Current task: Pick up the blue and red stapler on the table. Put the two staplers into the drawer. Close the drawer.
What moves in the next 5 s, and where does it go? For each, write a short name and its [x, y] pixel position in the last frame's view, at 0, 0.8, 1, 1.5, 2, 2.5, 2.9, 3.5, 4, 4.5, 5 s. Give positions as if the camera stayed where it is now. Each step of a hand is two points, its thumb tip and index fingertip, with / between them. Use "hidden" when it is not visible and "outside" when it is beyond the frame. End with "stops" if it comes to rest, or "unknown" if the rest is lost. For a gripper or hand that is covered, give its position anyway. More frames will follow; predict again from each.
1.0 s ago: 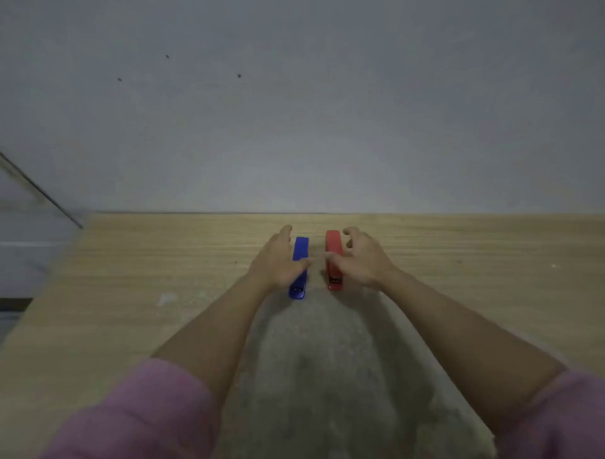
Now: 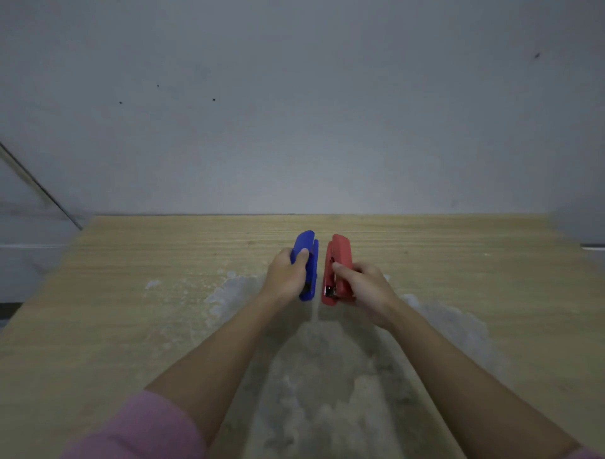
blue stapler: [305, 265] outside outside outside outside outside outside outside outside outside hidden
red stapler: [338, 269] outside outside outside outside outside outside outside outside outside hidden
left hand: [305, 247]/[310, 261] [582, 444]/[536, 407] outside outside outside outside outside outside outside outside outside
right hand: [332, 264]/[332, 273] outside/[589, 457] outside outside outside outside outside outside outside outside outside

